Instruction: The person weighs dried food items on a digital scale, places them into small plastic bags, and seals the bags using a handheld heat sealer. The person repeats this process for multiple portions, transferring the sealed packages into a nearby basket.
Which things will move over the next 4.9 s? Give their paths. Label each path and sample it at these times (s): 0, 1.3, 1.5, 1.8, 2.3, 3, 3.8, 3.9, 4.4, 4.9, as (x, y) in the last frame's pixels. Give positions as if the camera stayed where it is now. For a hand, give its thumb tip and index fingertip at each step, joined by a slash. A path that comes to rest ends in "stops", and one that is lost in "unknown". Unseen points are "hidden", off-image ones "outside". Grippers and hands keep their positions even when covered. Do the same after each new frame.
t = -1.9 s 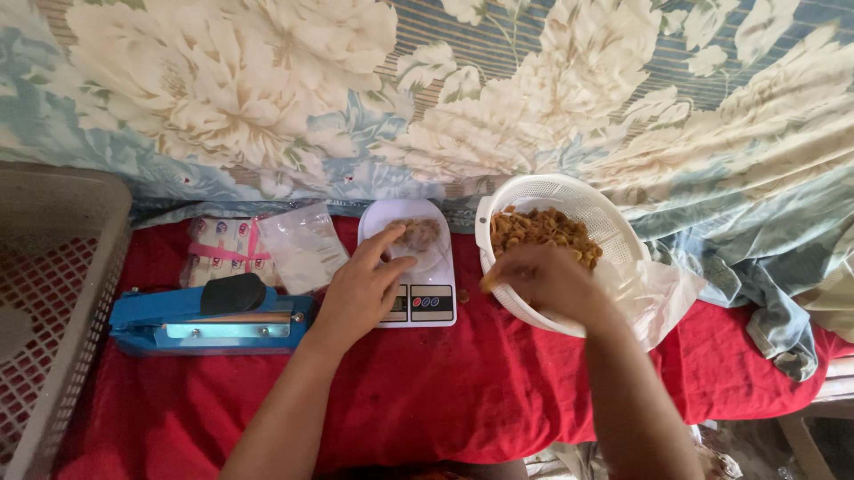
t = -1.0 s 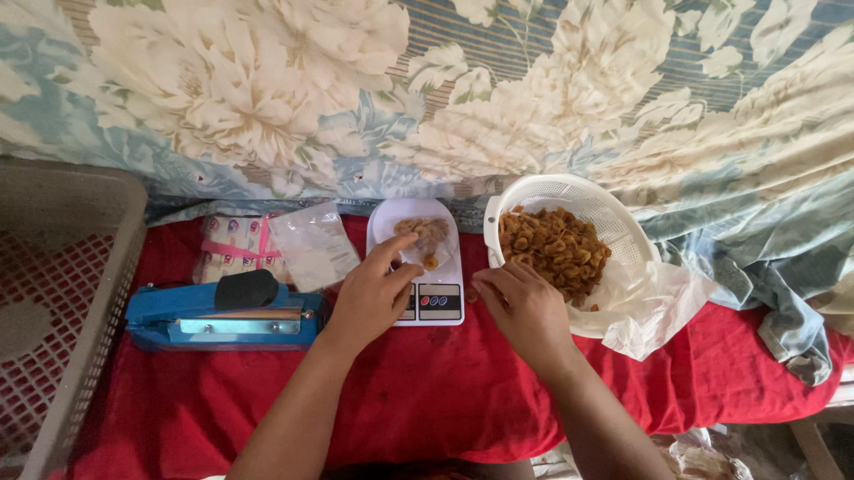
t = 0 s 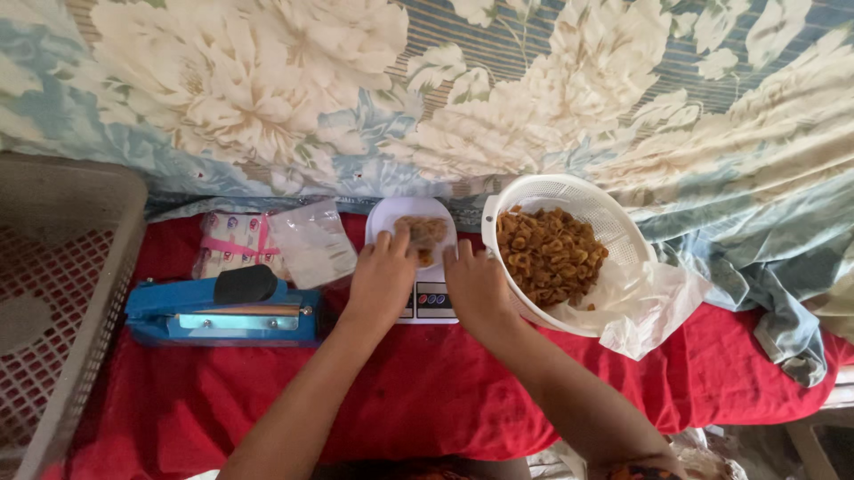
clear plastic bag of dried food: (423, 236) (421, 202) (419, 198) (418, 202) (417, 211) (406, 217) (394, 223) (396, 220) (391, 226) (346, 199)
left hand: (405, 265)/(404, 253) (406, 185)/(400, 121) (404, 179)/(384, 127) (394, 166)/(408, 171) (402, 172)/(415, 175) (377, 178)/(389, 185) (360, 189)/(375, 190) (366, 195)/(376, 186) (360, 202)/(370, 198) (324, 293)/(315, 267)
right hand: (460, 278)/(452, 259) (456, 198)/(457, 166) (456, 180)/(446, 181) (464, 183)/(451, 177) (463, 179)/(457, 173) (455, 180)/(437, 178) (427, 189)/(417, 187) (432, 188)/(422, 188) (430, 190)/(418, 190) (360, 196)/(353, 188)

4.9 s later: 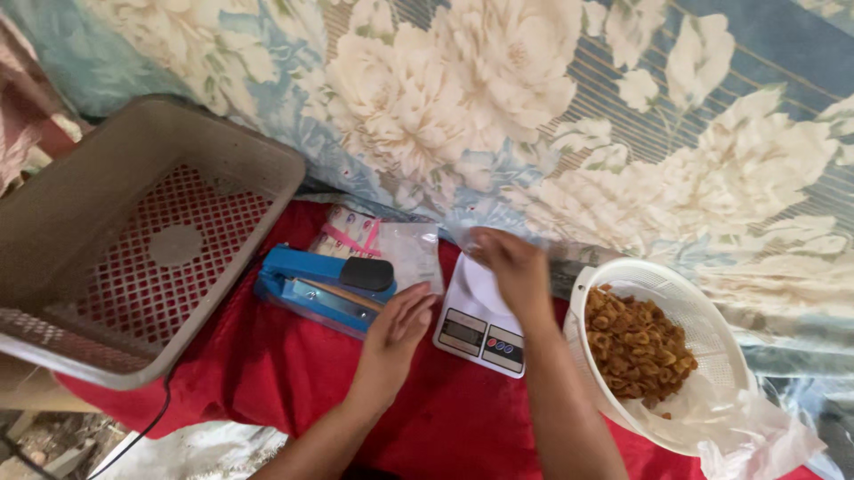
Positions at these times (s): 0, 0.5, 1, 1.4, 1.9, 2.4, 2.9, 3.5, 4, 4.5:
clear plastic bag of dried food: (470, 243) (337, 305) (335, 306) (328, 309) (324, 307) (322, 301) (329, 303) stops
left hand: (425, 318)/(424, 292) (337, 333)/(331, 305) (343, 332)/(322, 307) (345, 330)/(317, 305) (346, 332)/(301, 301) (343, 330)/(291, 300) (350, 330)/(297, 300) (354, 331)/(296, 300) (356, 330)/(297, 300) (356, 336)/(308, 305)
right hand: (483, 245)/(478, 235) (358, 329)/(341, 318) (371, 352)/(350, 315) (332, 323)/(310, 285) (334, 318)/(307, 284) (341, 317)/(314, 284) (362, 335)/(348, 294) (425, 276)/(415, 245) (369, 336)/(354, 302) (363, 331)/(347, 298)

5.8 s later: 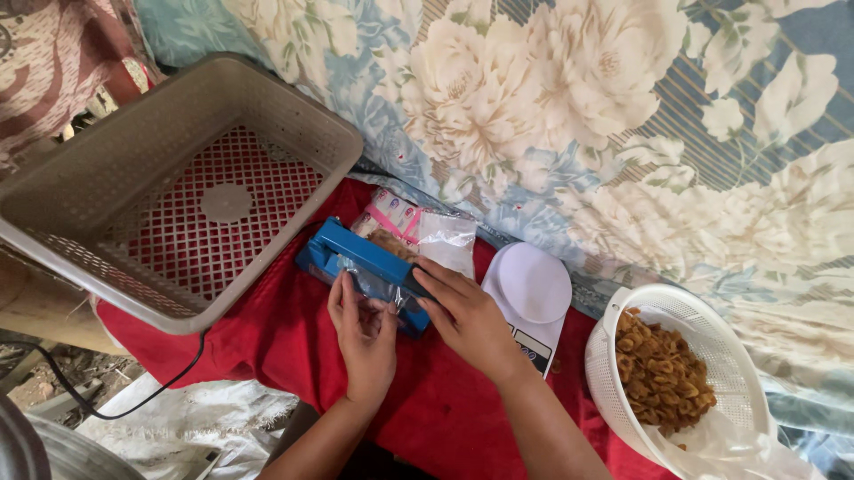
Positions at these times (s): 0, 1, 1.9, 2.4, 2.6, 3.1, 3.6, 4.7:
left hand: (391, 307)/(345, 270) (379, 304)/(347, 270) (390, 308)/(344, 266) (391, 308)/(344, 266) (394, 309)/(345, 264) (397, 304)/(346, 263) (394, 305)/(343, 261) (388, 291)/(390, 303)
right hand: (421, 303)/(416, 272) (421, 301)/(418, 277) (424, 299)/(419, 276) (425, 299)/(418, 274) (423, 292)/(418, 265) (410, 285)/(402, 258) (417, 302)/(411, 273) (416, 298)/(413, 278)

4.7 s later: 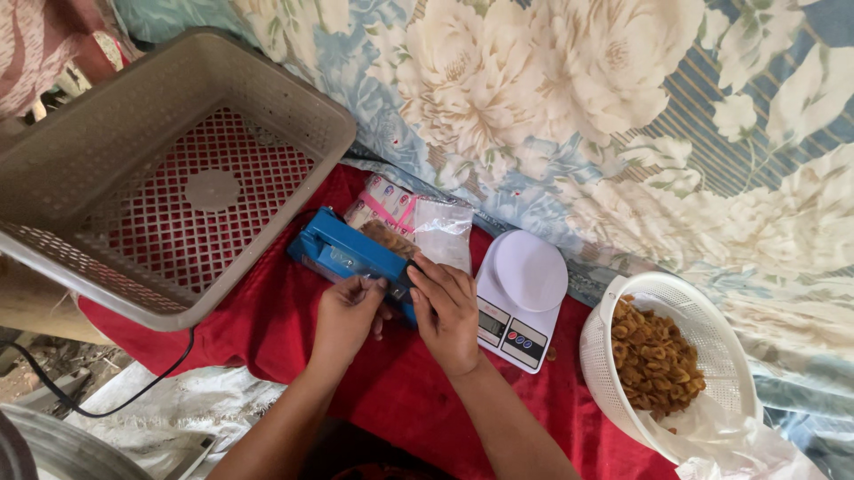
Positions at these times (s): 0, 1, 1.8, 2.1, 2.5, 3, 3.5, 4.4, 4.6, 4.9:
clear plastic bag of dried food: (382, 252) (380, 249) (537, 311) (539, 319) (534, 318) (458, 299) (398, 249) (285, 153) stops
blue heat sealer: (359, 261) (360, 263) (393, 270) stops
empty clear plastic bag: hidden hidden hidden hidden hidden hidden hidden (549, 306) (562, 323) (561, 321)
left hand: (383, 281)/(385, 293) (383, 282)/(386, 288) (541, 273)/(535, 261) (539, 311)/(542, 298) (529, 312)/(534, 299) (436, 276)/(454, 260) (312, 94)/(285, 44) (540, 331)/(542, 283) (538, 314)/(541, 303) (530, 316)/(534, 319)
right hand: (414, 289)/(411, 268) (414, 288)/(410, 266) (539, 321)/(533, 297) (543, 318)/(529, 300) (539, 320)/(526, 304) (555, 331)/(540, 299) (488, 327)/(482, 308) (562, 333)/(561, 326) (611, 337)/(609, 333) (605, 347)/(614, 334)

